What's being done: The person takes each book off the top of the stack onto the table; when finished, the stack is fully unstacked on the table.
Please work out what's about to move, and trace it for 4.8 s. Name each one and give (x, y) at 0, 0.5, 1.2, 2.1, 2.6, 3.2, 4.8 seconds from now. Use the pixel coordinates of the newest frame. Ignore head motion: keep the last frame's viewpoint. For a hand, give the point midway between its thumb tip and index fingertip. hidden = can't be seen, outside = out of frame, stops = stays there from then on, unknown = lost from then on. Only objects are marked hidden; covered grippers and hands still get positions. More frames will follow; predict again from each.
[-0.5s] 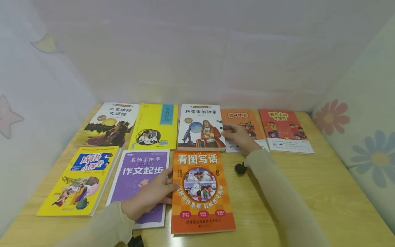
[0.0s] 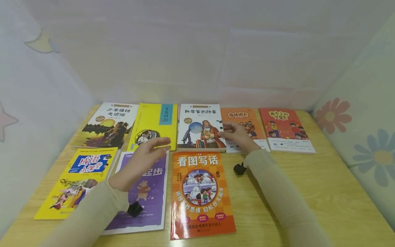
white book with scientist and telescope: (201, 126) (201, 126) (203, 127) (209, 128) (229, 139) (253, 171) (253, 189)
left hand: (164, 144) (171, 129) (176, 132) stops
right hand: (215, 128) (215, 127) (218, 127) (226, 128) (247, 142) (272, 173) unknown

